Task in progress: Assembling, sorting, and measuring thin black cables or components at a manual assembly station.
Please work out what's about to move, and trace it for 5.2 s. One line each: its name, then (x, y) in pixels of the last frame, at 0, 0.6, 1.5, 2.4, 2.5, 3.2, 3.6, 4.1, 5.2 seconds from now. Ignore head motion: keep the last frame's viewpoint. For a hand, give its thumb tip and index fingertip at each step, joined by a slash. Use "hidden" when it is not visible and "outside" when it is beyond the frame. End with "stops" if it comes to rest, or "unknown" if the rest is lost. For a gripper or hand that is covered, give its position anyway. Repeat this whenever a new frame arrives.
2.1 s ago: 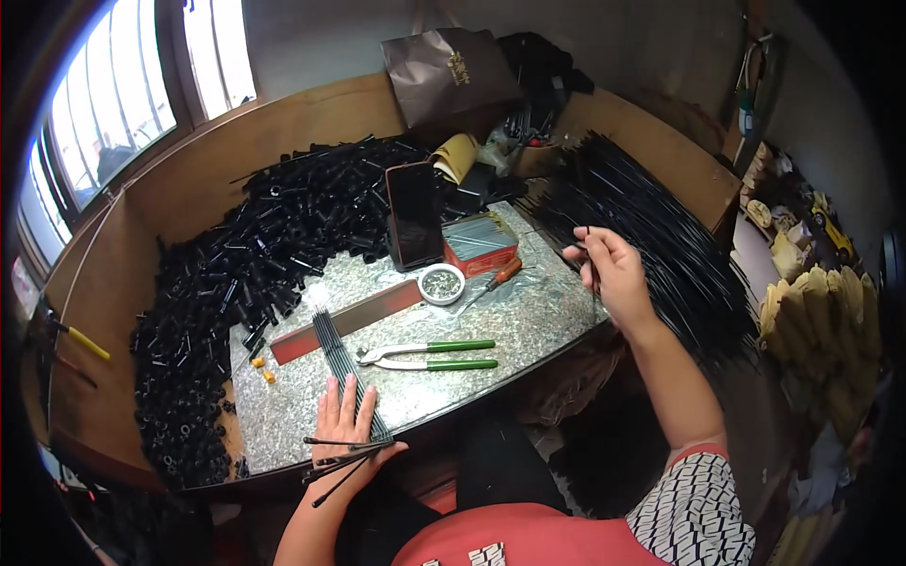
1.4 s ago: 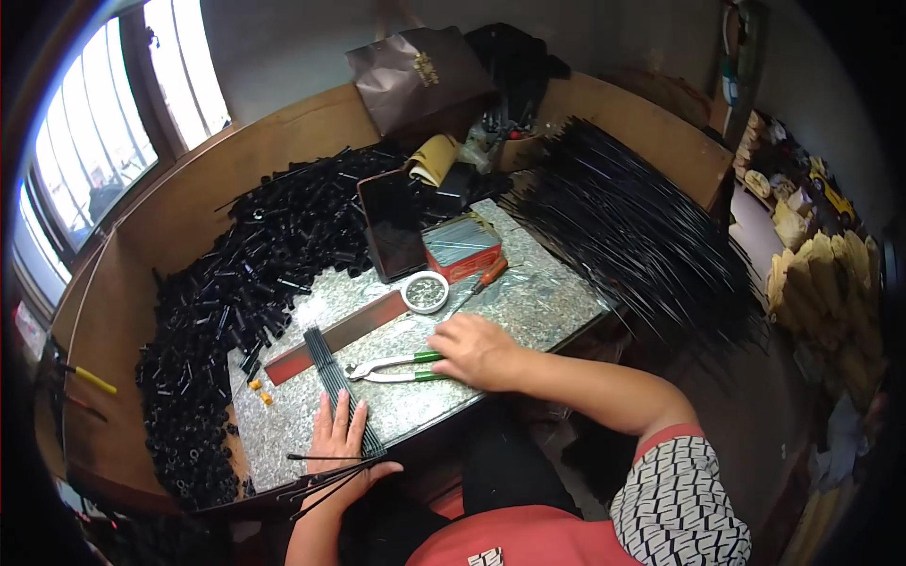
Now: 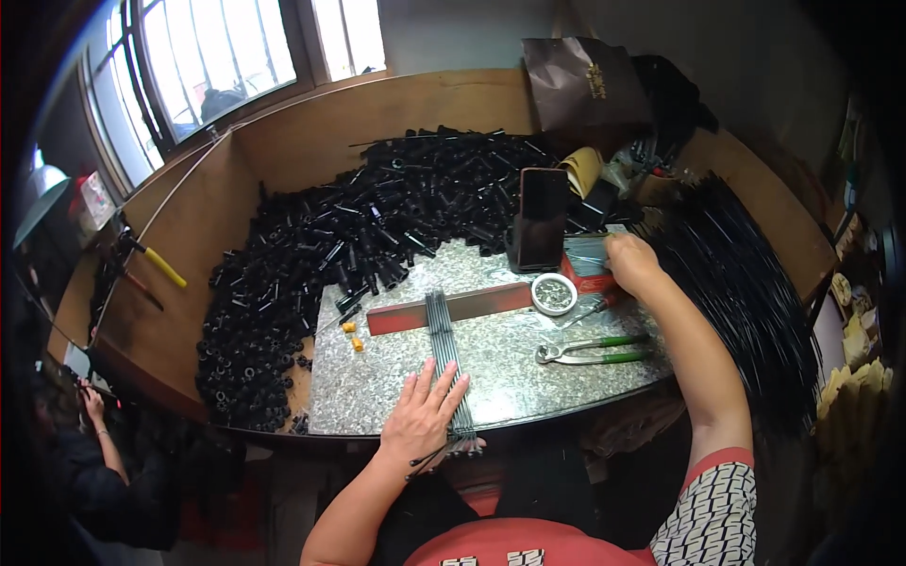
right hand: (608, 260)/(611, 254) (487, 297)/(472, 287) (483, 293)/(475, 287) (489, 286)/(486, 284) (487, 287)/(484, 285) (488, 288)/(485, 286) (481, 290)/(478, 287) (472, 293)/(460, 285) (564, 258)/(555, 248)

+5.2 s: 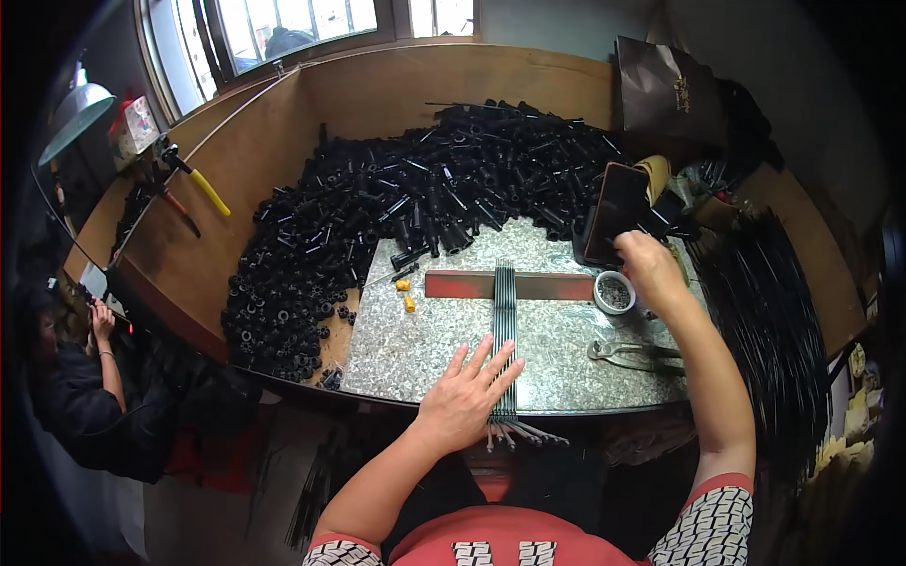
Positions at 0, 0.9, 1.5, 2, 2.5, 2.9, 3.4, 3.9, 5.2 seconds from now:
small yellow earbud: (409, 304) (409, 304) (409, 304) (409, 304) (409, 304) (409, 304) (412, 306) (492, 245) hidden
left hand: (504, 419)/(522, 360) (491, 393)/(518, 360) unknown
right hand: (631, 259)/(624, 248) (545, 272)/(529, 259) (542, 272)/(530, 261) (539, 273)/(528, 264) (529, 269)/(520, 261) (507, 272)/(504, 262) (418, 314)/(421, 299) (492, 260)/(482, 259) unknown

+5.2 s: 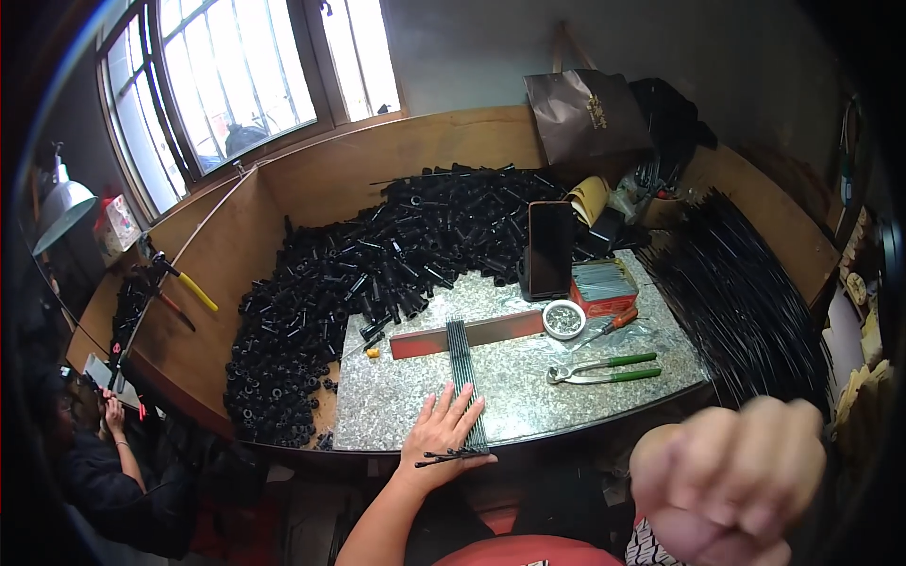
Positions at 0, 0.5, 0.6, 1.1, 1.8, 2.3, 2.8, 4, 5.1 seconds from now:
left hand: (492, 458)/(480, 401) (494, 458)/(483, 400) (493, 458)/(481, 401) (491, 461)/(480, 396) (482, 450)/(477, 405) (489, 458)/(491, 433) (485, 450)/(485, 430) (471, 438)/(476, 426) (481, 440)/(484, 426)

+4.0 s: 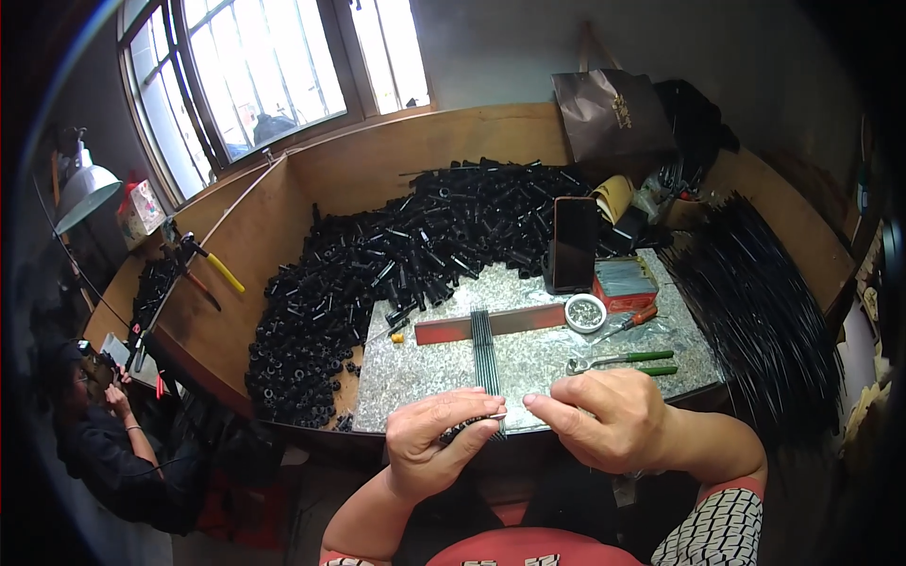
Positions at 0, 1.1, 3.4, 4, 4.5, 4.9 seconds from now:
bundle of thin black umbrella ribs: (487, 381) (478, 388) (509, 355) (460, 427) (536, 403) (576, 384)
thin silver wire: (514, 410) (528, 413) hidden (562, 451) hidden hidden
left hand: (491, 418)/(495, 408) (500, 422)/(503, 408) (528, 369)/(521, 364) (422, 401)/(435, 402) (512, 460)/(526, 446) (550, 514)/(557, 502)
right hand: (560, 415)/(534, 401) (581, 409)/(562, 399) (556, 50)/outside (497, 463)/(477, 455) (612, 345)/(578, 367) (535, 412)/(539, 425)

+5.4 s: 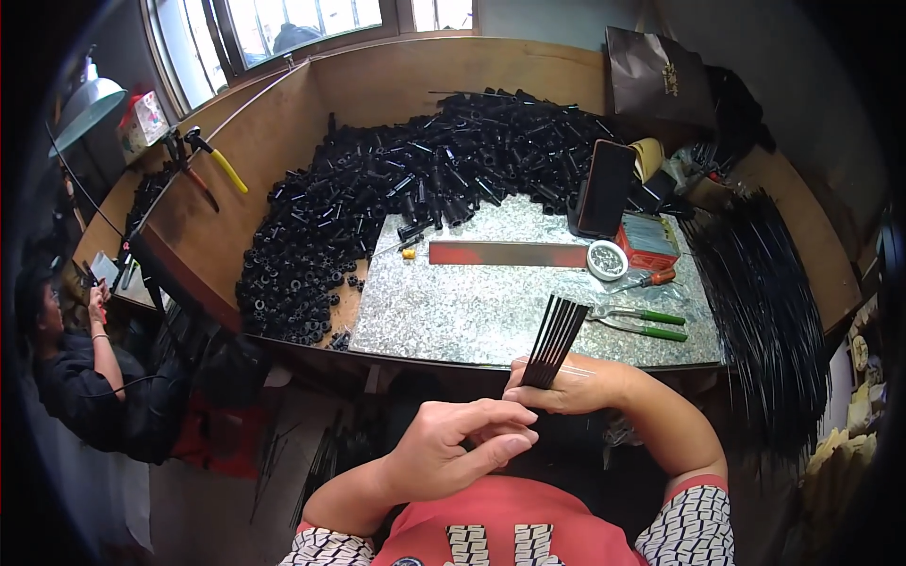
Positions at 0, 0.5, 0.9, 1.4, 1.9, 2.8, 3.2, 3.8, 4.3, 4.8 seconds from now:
bundle of thin black umbrella ribs: (544, 368) (537, 345) (542, 357) (508, 408) (508, 408) (506, 412) stops
black plastic tube cap: hidden hidden hidden hidden (357, 238) (467, 307) (472, 321) (475, 321) (477, 326) (476, 330)
left hand: (517, 438)/(528, 416) (558, 345)/(558, 287) (569, 395)/(595, 347) (378, 240)/(359, 224) (370, 238)/(361, 233) (461, 308)/(462, 283) (462, 321)/(467, 298) (465, 321)/(471, 300) (466, 325)/(475, 303) (468, 334)/(480, 317)
right hand: (508, 400)/(510, 401) (495, 415)/(481, 398) (518, 405)/(501, 400) (496, 387)/(498, 393) (497, 379)/(494, 392) (496, 376)/(492, 390) (495, 374)/(488, 391) (492, 376)/(488, 390) stops

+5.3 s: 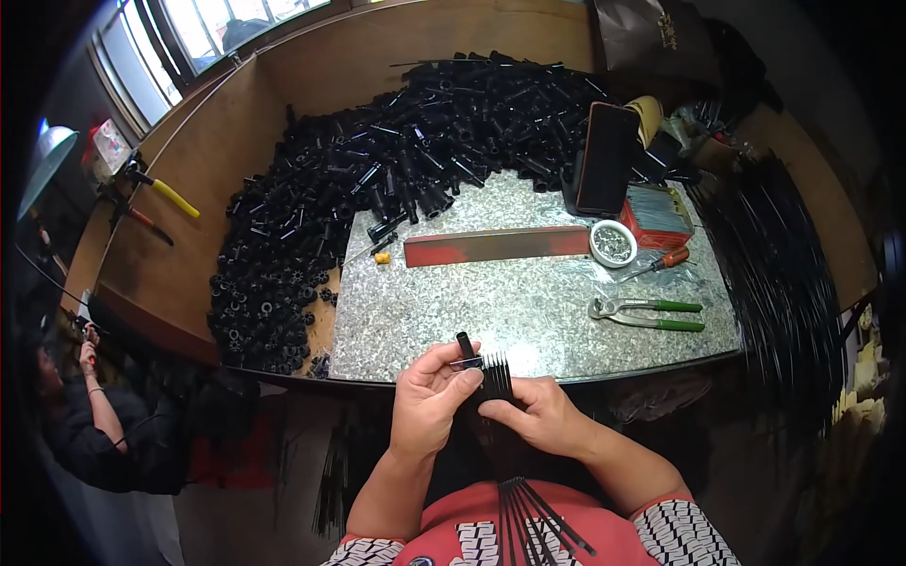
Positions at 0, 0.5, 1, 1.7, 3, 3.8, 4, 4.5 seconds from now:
bundle of thin black umbrella ribs: (504, 446) (508, 446) (507, 445) (516, 444) (509, 444) (508, 410) stops
black plastic tube cap: (467, 351) (474, 356) (473, 355) (476, 349) (485, 352) (494, 326) (496, 332) (505, 334)
thin silver wire: (469, 362) (470, 369) (469, 368) (474, 361) (510, 357) hidden hidden hidden
left hand: (477, 377)/(476, 345) (474, 382)/(483, 349) (473, 377)/(475, 346) (467, 368)/(476, 352) (473, 362)/(501, 361) (482, 339)/(514, 325) (480, 346)/(513, 332) (490, 349)/(523, 333)
right hand: (485, 407)/(486, 407) (488, 410)/(484, 403) (485, 411)/(498, 416) (492, 400)/(493, 413) (547, 488)/(531, 460) (500, 465)/(491, 454) (561, 461)/(509, 424) (448, 197)/(447, 190)

